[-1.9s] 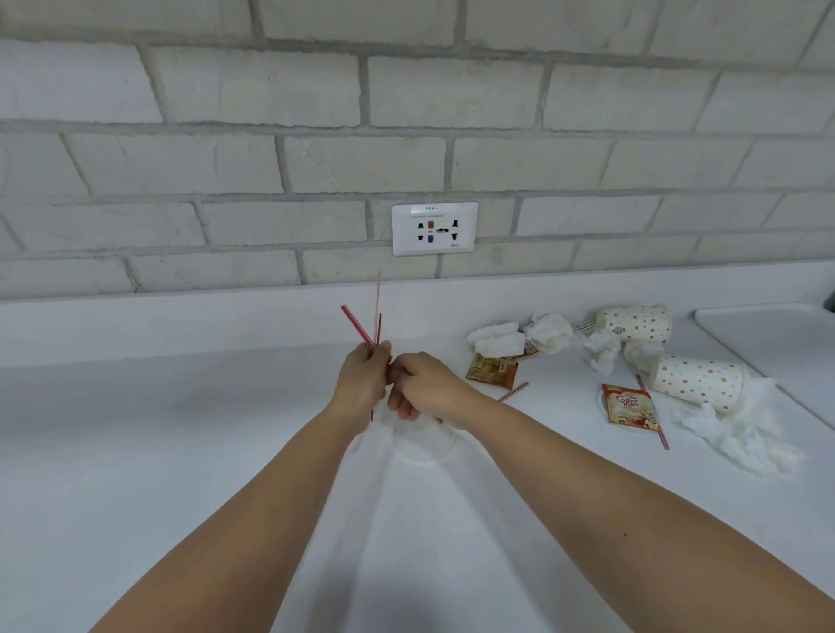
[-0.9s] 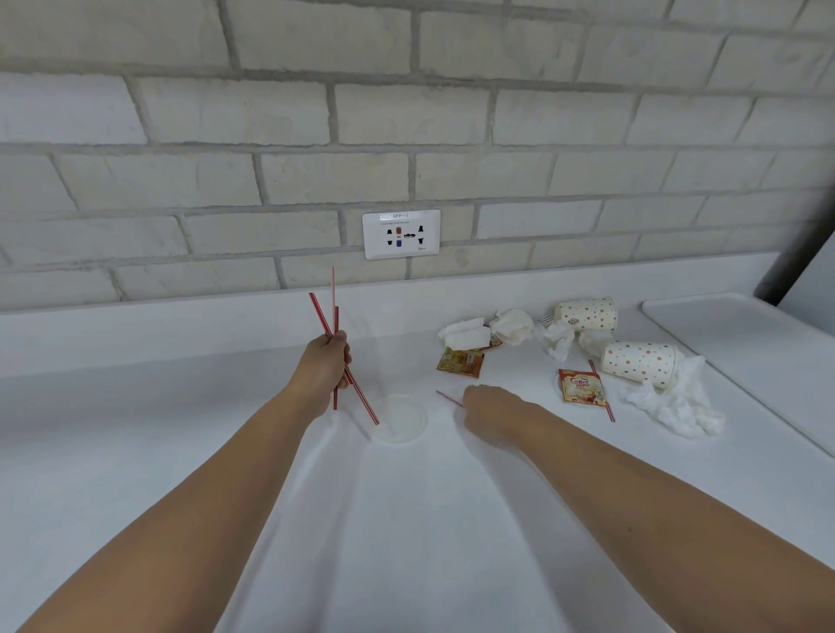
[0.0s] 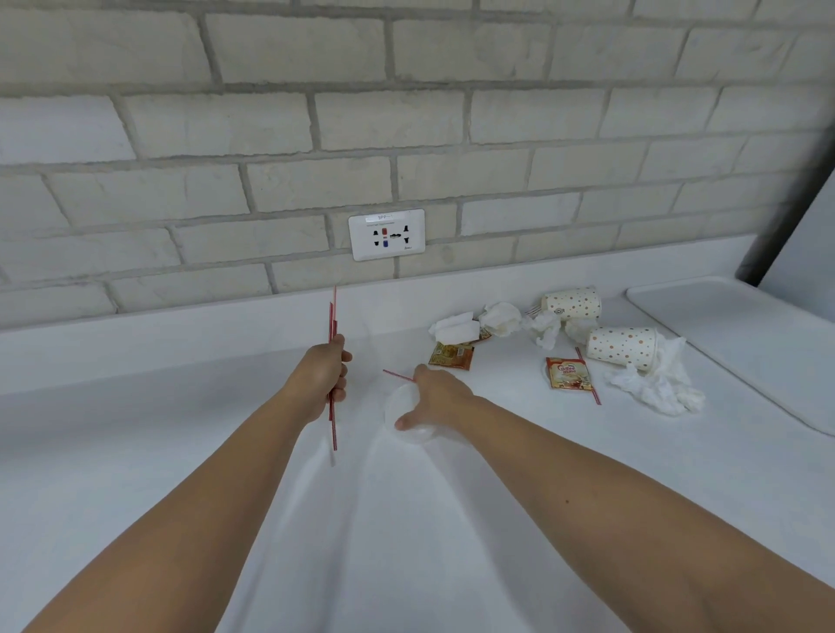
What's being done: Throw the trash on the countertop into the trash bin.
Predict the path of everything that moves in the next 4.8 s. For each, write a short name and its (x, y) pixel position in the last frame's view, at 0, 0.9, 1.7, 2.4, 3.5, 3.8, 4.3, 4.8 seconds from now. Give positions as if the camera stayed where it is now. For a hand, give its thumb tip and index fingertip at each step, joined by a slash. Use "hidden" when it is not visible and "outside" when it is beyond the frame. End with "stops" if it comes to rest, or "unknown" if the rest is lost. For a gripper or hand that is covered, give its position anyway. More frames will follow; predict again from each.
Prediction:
bunch of red stirrer straws: (333, 373) outside outside hidden hidden hidden hidden hidden
red stirrer straw: (416, 381) outside outside outside hidden hidden hidden hidden
translucent plastic cup lid: (410, 414) outside outside outside stops
left hand: (337, 340)/(349, 359) outside outside outside outside outside (676, 446)/(671, 442) (660, 405)/(644, 391)
right hand: (396, 424)/(415, 386) outside outside outside outside outside (793, 505)/(811, 524) (745, 429)/(730, 415)

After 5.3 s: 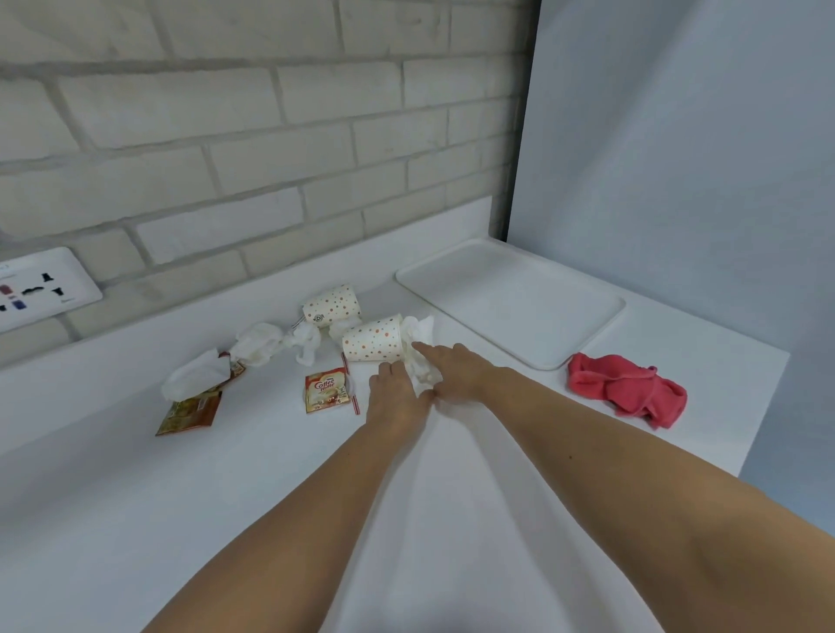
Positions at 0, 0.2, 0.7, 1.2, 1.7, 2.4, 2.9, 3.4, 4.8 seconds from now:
large crumpled white tissues: (421, 359) (429, 359) (498, 395) (599, 445) (792, 611) outside outside stops
left hand: (430, 387)/(404, 364) (420, 388)/(403, 377) (403, 429)/(409, 416) (536, 465)/(556, 458) (790, 628)/(794, 624) outside (767, 629)/(757, 611) (598, 463)/(592, 458) (322, 316)/(341, 301)
right hand: (429, 387)/(413, 343) (429, 375)/(431, 358) (481, 409)/(467, 391) (602, 457)/(604, 465) (831, 561)/outside outside outside (625, 506)/(626, 519) (401, 346)/(415, 348)

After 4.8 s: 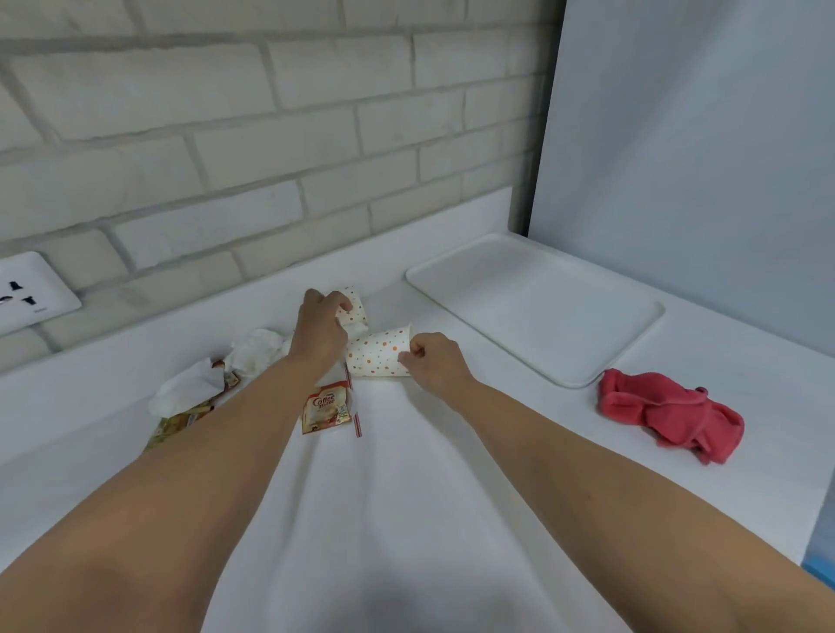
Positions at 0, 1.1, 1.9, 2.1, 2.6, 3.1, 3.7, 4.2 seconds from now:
polka-dot paper cup: (380, 352) (453, 356) (604, 498) (758, 559) outside outside outside outside
polka-dot paper cup: (347, 313) (377, 301) (503, 413) (584, 433) outside outside outside outside
left hand: (322, 323)/(344, 307) (375, 283)/(359, 276) (532, 393)/(469, 387) (620, 408)/(551, 400) outside outside outside outside
right hand: (408, 358)/(424, 362) (476, 332)/(474, 343) (601, 449)/(599, 470) (716, 480)/(733, 504) outside outside outside outside

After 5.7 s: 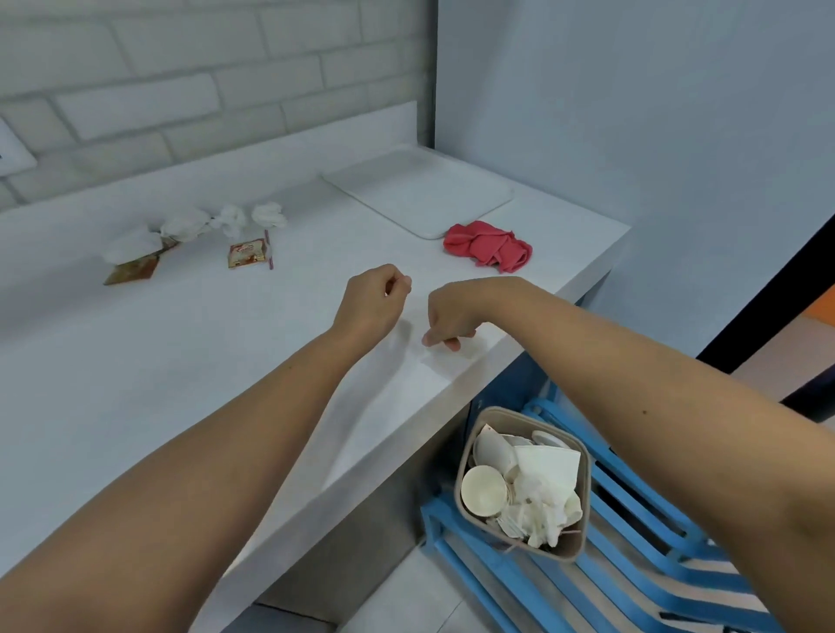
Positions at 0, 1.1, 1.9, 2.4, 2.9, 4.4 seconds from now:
red and cream creamer packet: (248, 252) (243, 250) (230, 264) (210, 269) (200, 282) (501, 409)
translucent plastic cup lid: hidden hidden (236, 275) (224, 279) (213, 289) (503, 427)
red stirrer straw: (269, 248) (269, 248) (269, 248) (264, 251) (252, 266) (543, 453)
small crumpled white tissue: (269, 214) (269, 214) hidden hidden (271, 286) (534, 460)
left hand: (403, 274)/(405, 290) (247, 254)/(232, 240) (243, 273)/(233, 257) (218, 275)/(223, 271) (208, 289)/(209, 280) (504, 419)/(492, 406)
right hand: (427, 337)/(458, 346) (287, 237)/(286, 240) (271, 224)/(275, 215) (249, 240)/(268, 235) (278, 278)/(264, 271) (540, 445)/(542, 455)

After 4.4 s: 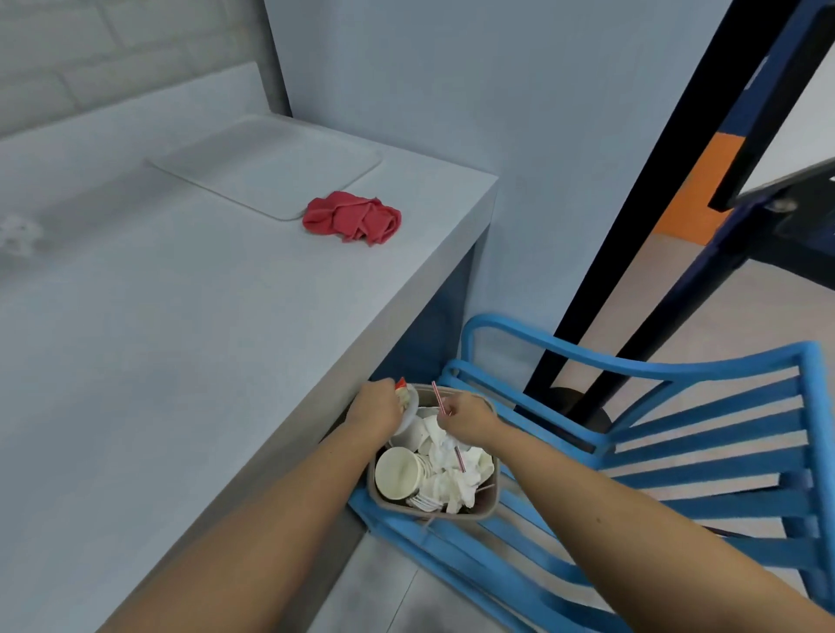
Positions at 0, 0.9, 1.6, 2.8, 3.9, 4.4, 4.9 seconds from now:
red stirrer straw: (447, 424) (433, 476) stops
wad of crumpled white tissues: (17, 235) (17, 235) (17, 235) outside outside outside (100, 254)
brown and gold sachet: outside outside outside outside outside outside (8, 305)
left hand: (404, 401)/(391, 389) (401, 308)/(404, 298) (55, 265)/(66, 281) outside outside outside outside
right hand: (444, 417)/(446, 427) (407, 347)/(421, 361) (172, 283)/(172, 290) (19, 245)/(19, 228) outside outside (57, 229)/(66, 227)

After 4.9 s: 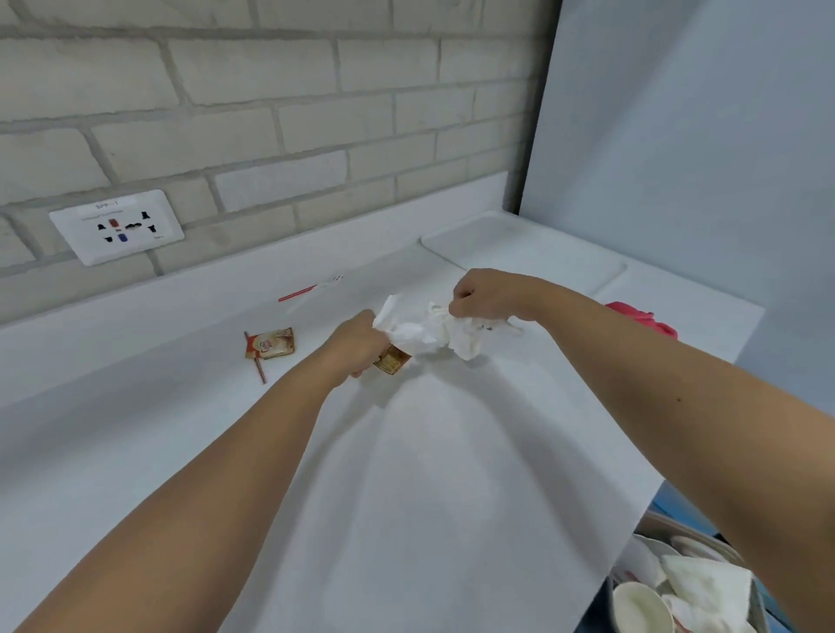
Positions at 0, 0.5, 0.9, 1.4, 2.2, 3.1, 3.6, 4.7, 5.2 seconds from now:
wad of crumpled white tissues: (461, 332) (686, 385) (816, 515) outside (699, 606) (699, 606) hidden hidden hidden
folded white tissue: (406, 326) (662, 358) outside (719, 547) (713, 540) (758, 566) hidden hidden hidden
brown and gold sachet: (391, 359) (652, 402) outside hidden hidden hidden hidden hidden hidden
red and cream creamer packet: (271, 343) (271, 343) (271, 343) (271, 343) (271, 343) (271, 343) (271, 343) (276, 339) (269, 326)
red stirrer straw: (256, 358) (256, 358) (256, 358) (256, 358) (256, 358) (256, 358) (256, 358) (280, 359) (234, 335)
left hand: (377, 342)/(384, 334) (599, 372)/(598, 367) (777, 481)/(736, 447) (672, 553)/(647, 508) (682, 567)/(649, 497) (636, 375)/(627, 364) (347, 378)/(346, 372) (257, 349)/(255, 364) (238, 358)/(257, 341)
right hand: (457, 311)/(473, 313) (679, 360)/(720, 354) (787, 484)/(813, 497) (753, 598)/(788, 617) (756, 625)/(731, 564) (642, 432)/(679, 445) (433, 396)/(445, 401) (274, 347)/(287, 337) (282, 321)/(272, 326)

